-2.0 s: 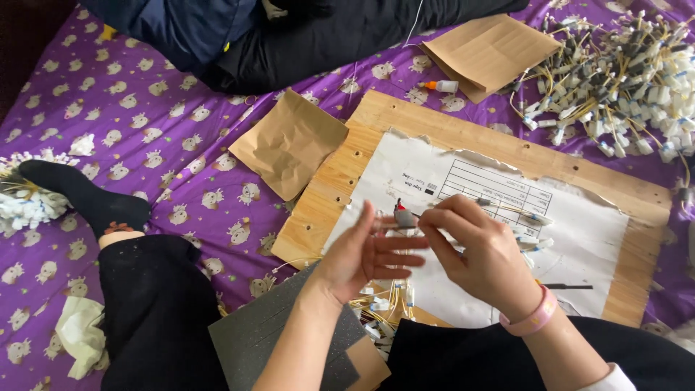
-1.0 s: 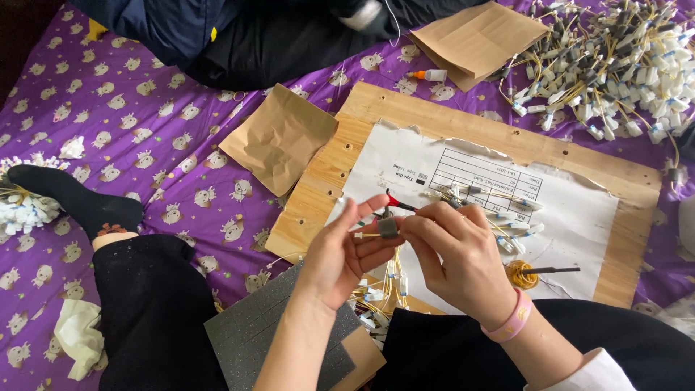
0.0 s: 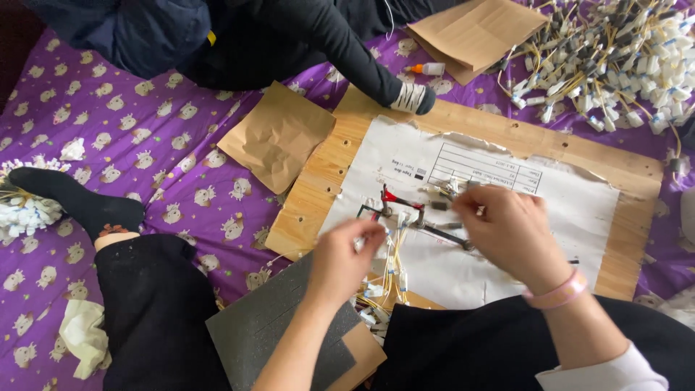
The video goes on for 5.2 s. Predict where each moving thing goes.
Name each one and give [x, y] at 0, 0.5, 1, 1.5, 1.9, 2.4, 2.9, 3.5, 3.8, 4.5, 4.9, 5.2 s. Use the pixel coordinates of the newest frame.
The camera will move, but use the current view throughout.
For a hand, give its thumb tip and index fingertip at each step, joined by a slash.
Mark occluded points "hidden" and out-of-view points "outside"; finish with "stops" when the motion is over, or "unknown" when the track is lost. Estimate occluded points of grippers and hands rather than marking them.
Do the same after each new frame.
foam-wrapped yellow wire with white connectors: [440, 205] [456, 195] hidden hidden hidden hidden hidden hidden hidden hidden hidden hidden
small gray foam strip: hidden hidden hidden hidden hidden [346, 299] [387, 221] [400, 211] stops
left hand: [387, 238]/[387, 233] [403, 224]/[410, 217] [378, 199]/[378, 194] [348, 334]/[349, 301] [330, 318]/[350, 294] [338, 305]/[342, 311] [385, 226]/[380, 218] [396, 208]/[379, 202] stops
right hand: [455, 208]/[454, 213] [399, 214]/[377, 208] [417, 217]/[409, 187] [419, 214]/[406, 194] [423, 213]/[409, 190] [420, 213]/[409, 192] [420, 213]/[412, 202] stops

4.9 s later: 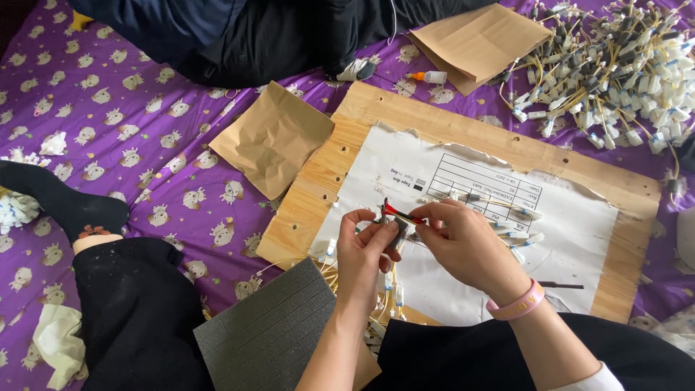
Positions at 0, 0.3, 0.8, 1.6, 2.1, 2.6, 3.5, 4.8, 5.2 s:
yellow wire with white connectors: [402, 217] [402, 217] [404, 219] [398, 224] [378, 270] [386, 269] [390, 281] hidden hidden
small gray foam strip: [397, 230] [397, 230] [400, 222] [392, 241] [376, 251] [385, 273] [392, 279] hidden hidden
left hand: [394, 224]/[376, 216] [395, 222]/[377, 214] [417, 221]/[377, 217] [408, 351]/[445, 380] [323, 222]/[396, 251] [387, 280]/[368, 228] [404, 308]/[390, 233] [400, 282]/[398, 276] [378, 243]/[377, 229]
right hand: [422, 231]/[413, 224] [421, 230]/[412, 224] [420, 235]/[410, 221] [424, 237]/[415, 230] [405, 268]/[400, 268] [409, 263]/[406, 266] [406, 267]/[415, 284] [421, 249]/[406, 284] [414, 271]/[395, 263]

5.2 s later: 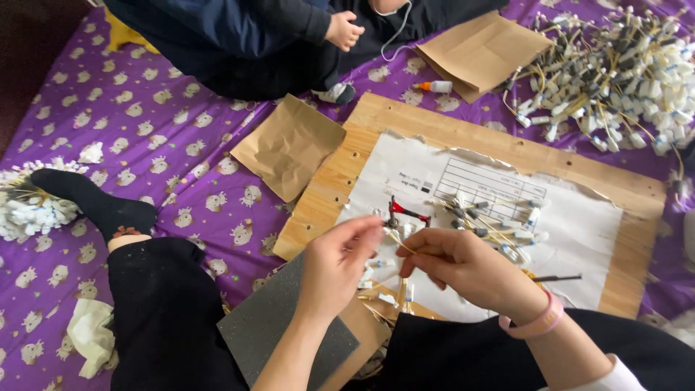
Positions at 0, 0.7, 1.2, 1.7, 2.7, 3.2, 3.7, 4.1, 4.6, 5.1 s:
yellow wire with white connectors: [406, 248] [411, 215] [410, 214] [409, 214] [407, 215] [407, 215] [405, 215] [405, 215] [408, 216] [391, 227]
small gray foam strip: hidden hidden hidden [328, 288] [373, 264] [397, 235] [406, 219] [405, 219] [399, 218] [391, 217]
left hand: [381, 234]/[381, 222] [359, 242]/[360, 244] [331, 304]/[333, 298] [323, 300]/[337, 286] [376, 246]/[391, 256] [401, 240]/[408, 248] [408, 218]/[415, 229] [404, 220]/[413, 232] [410, 210]/[412, 227] [352, 198]/[404, 223]
right hand: [416, 261]/[398, 255] [421, 225]/[414, 213] [421, 221]/[414, 215] [419, 220]/[414, 214] [418, 227]/[417, 222] [421, 228]/[418, 222] [421, 227]/[417, 223] [422, 225]/[418, 224] [419, 228]/[416, 226] [411, 232]/[408, 234]

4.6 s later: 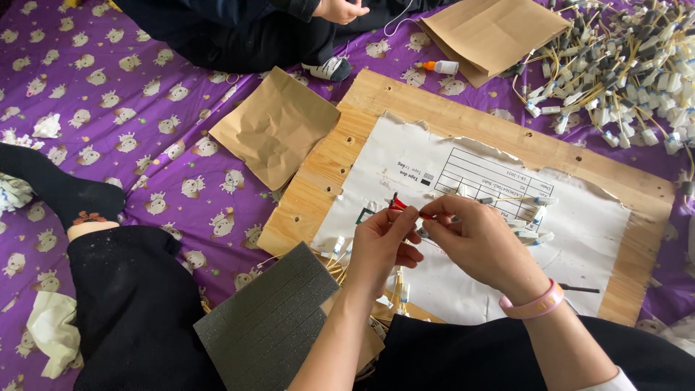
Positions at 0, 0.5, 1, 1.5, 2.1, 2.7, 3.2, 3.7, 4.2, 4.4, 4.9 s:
yellow wire with white connectors: [414, 215] [401, 233] [402, 256] [385, 264] [383, 273] [398, 274] [406, 300] [397, 296] [408, 291] [444, 249] hidden
small gray foam strip: [407, 220] [401, 221] [401, 256] [386, 264] [383, 263] [398, 274] [405, 300] [392, 296] hidden hidden hidden
left hand: [417, 209]/[418, 226] [357, 199]/[414, 227] [413, 267]/[394, 208] [370, 256]/[390, 243] [375, 248]/[385, 224] [406, 296]/[415, 234] [412, 309]/[423, 283] [402, 298]/[409, 276] [406, 298]/[411, 284] [403, 279]/[398, 245] [409, 283]/[412, 271]
right hand: [427, 230]/[423, 226] [425, 239]/[420, 242] [424, 255]/[422, 258] [423, 262]/[413, 265] [404, 272]/[407, 277] [413, 267]/[424, 284] [417, 292]/[427, 299] [398, 298]/[405, 303] [405, 297]/[409, 299] [445, 262]/[441, 262] [449, 241]/[430, 216]

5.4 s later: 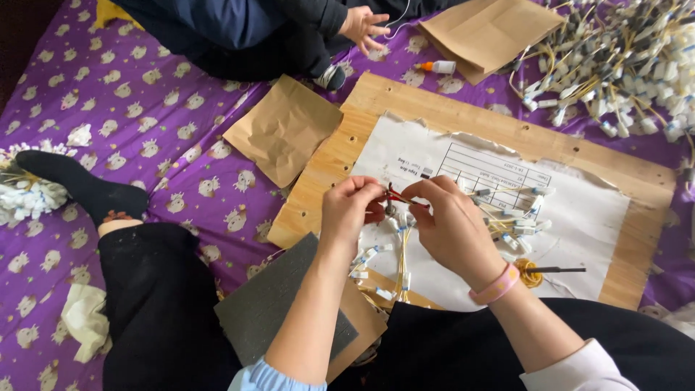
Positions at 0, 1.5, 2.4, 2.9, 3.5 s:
small gray foam strip: hidden hidden [406, 229] [401, 210] [401, 216]
left hand: [380, 189]/[379, 188] [332, 264]/[346, 262] [397, 216]/[413, 248] [401, 211]/[407, 230] [397, 202]/[406, 231]
right hand: [411, 210]/[406, 198] [418, 215]/[416, 208] [418, 216]/[416, 211] [415, 214]/[416, 212] [415, 211]/[416, 218]

